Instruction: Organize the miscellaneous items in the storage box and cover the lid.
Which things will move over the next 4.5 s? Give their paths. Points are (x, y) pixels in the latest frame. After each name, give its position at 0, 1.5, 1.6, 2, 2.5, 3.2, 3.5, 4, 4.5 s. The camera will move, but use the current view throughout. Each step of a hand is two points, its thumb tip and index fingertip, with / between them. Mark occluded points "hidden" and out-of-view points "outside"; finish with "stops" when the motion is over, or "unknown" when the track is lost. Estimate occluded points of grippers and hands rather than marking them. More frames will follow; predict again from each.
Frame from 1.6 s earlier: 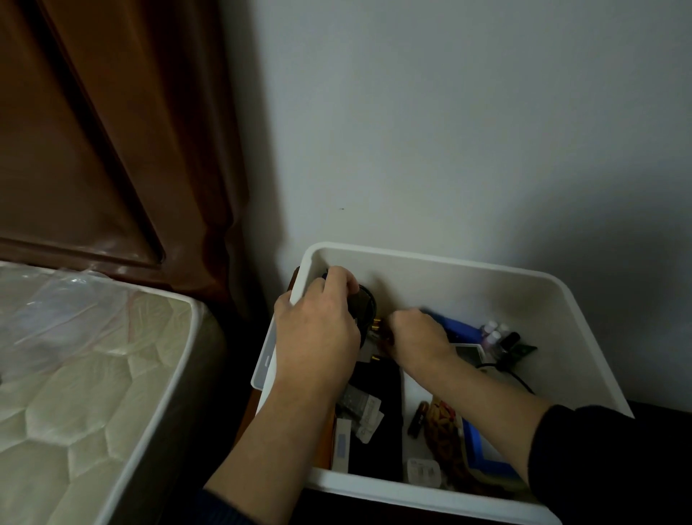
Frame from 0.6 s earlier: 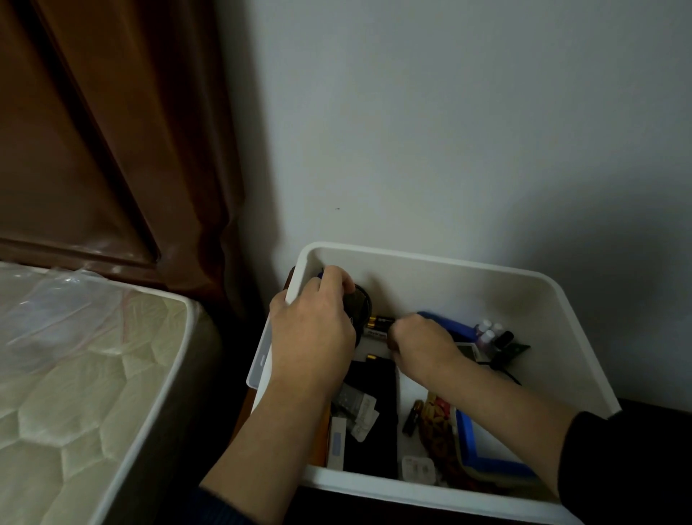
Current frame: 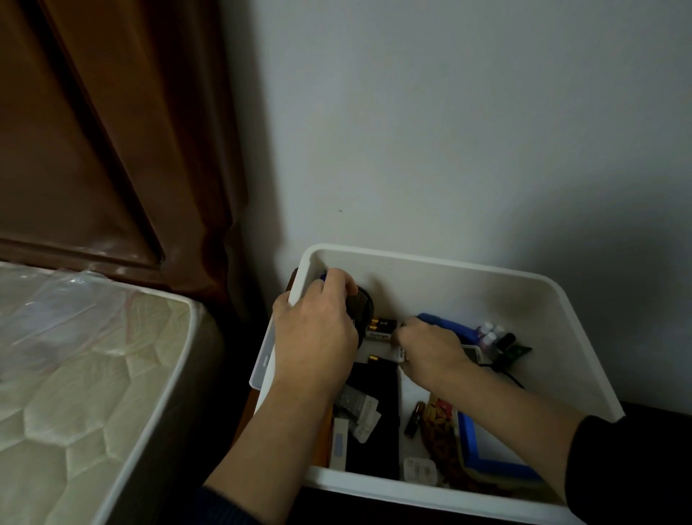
black and gold battery: hidden hidden hidden hidden hidden (360, 287) (387, 315) (391, 310) (388, 339)
left hand: (335, 309)/(350, 287) (334, 310)/(350, 289) (335, 310)/(350, 288) (332, 309)/(350, 289) (332, 309)/(350, 289) (360, 300)/(372, 277) (388, 327)/(384, 269) (390, 315)/(380, 267) (351, 285)/(355, 270)
right hand: (413, 356)/(403, 343) (385, 352)/(389, 347) (390, 350)/(391, 349) (381, 347)/(384, 329) (380, 349)/(384, 334) (406, 308)/(403, 306) (410, 309)/(403, 287) (400, 304)/(388, 302) (392, 346)/(391, 341)

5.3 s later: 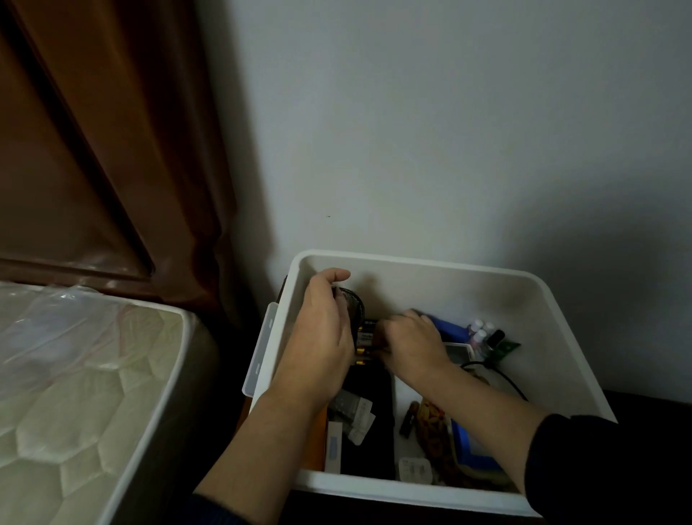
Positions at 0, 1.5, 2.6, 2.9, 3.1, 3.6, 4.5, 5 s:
black and gold battery: (409, 419) (409, 419) (409, 419) (408, 418) (406, 418) (390, 339) stops
left hand: (339, 299)/(349, 274) (324, 315)/(336, 288) (323, 320)/(333, 295) (325, 323)/(339, 301) (326, 322)/(340, 301) (334, 328)/(347, 313) (339, 329)/(353, 322) (338, 330)/(355, 323)
right hand: (374, 346)/(377, 336) (381, 356)/(379, 344) (391, 385)/(392, 378) (400, 428)/(407, 391) (400, 428)/(405, 394) (382, 353)/(390, 331) (395, 333)/(393, 330) (356, 437)/(333, 379)

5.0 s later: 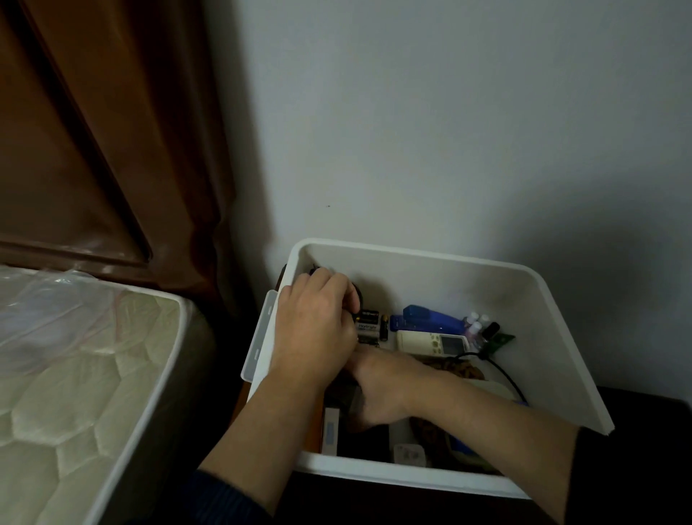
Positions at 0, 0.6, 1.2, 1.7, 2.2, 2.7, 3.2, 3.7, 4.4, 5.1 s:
silver pill blister packs: (350, 398) (367, 373) (395, 357) stops
small white and blue box: (331, 431) (331, 431) (331, 431) (331, 431) (332, 439) (412, 377) (403, 391) (402, 399) (405, 394) (405, 394)
left hand: (337, 318)/(354, 311) (339, 318)/(355, 311) (339, 315)/(353, 311) (339, 315)/(354, 312) (337, 318)/(354, 314) (341, 316)/(356, 314) (344, 317)/(357, 317) (345, 320)/(359, 321) (322, 316)/(300, 261) (331, 314)/(296, 254)
right hand: (352, 423)/(331, 367) (371, 388)/(367, 374) (406, 364)/(398, 349) (402, 354)/(403, 353) (311, 424)/(319, 411) (412, 356)/(414, 355) (393, 379)/(404, 370) (383, 378)/(400, 371) (373, 345)/(373, 337) (514, 331)/(533, 291)

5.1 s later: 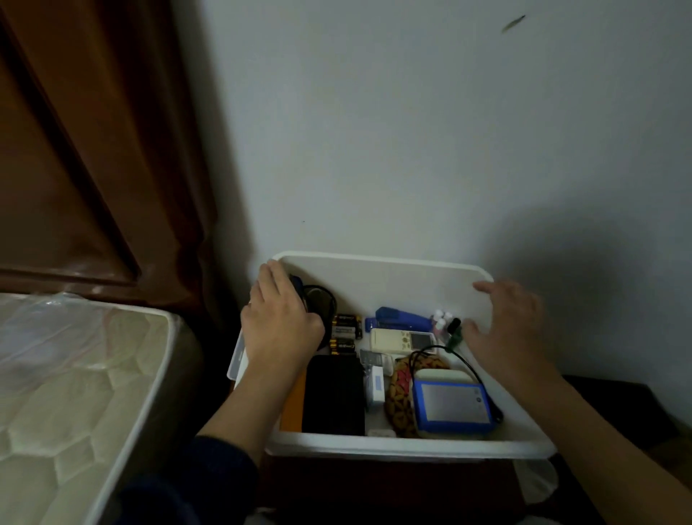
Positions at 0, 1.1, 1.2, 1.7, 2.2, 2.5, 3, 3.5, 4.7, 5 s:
left hand: (307, 317)/(273, 266) (287, 364)/(247, 329) (284, 368)/(242, 329) outside unknown
right hand: (465, 322)/(479, 287) (459, 348)/(504, 321) (466, 345)/(507, 318) (378, 366)/(400, 322) outside outside outside (246, 247)/(336, 142) (524, 361)/(512, 358) (522, 368)/(503, 360)

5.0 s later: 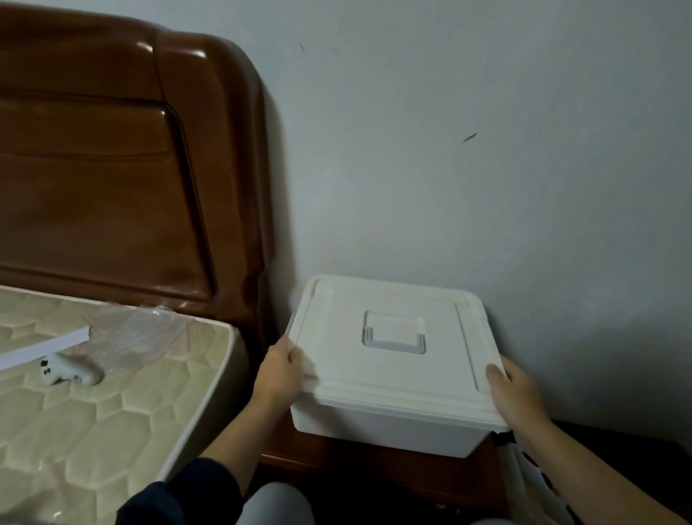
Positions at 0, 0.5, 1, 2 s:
left hand: (294, 350)/(298, 347) (300, 328)/(286, 351) (302, 329)/(292, 342) (309, 330)/(298, 327)
right hand: (493, 368)/(480, 363) (475, 351)/(477, 373) (480, 347)/(495, 371) (479, 347)/(492, 366)

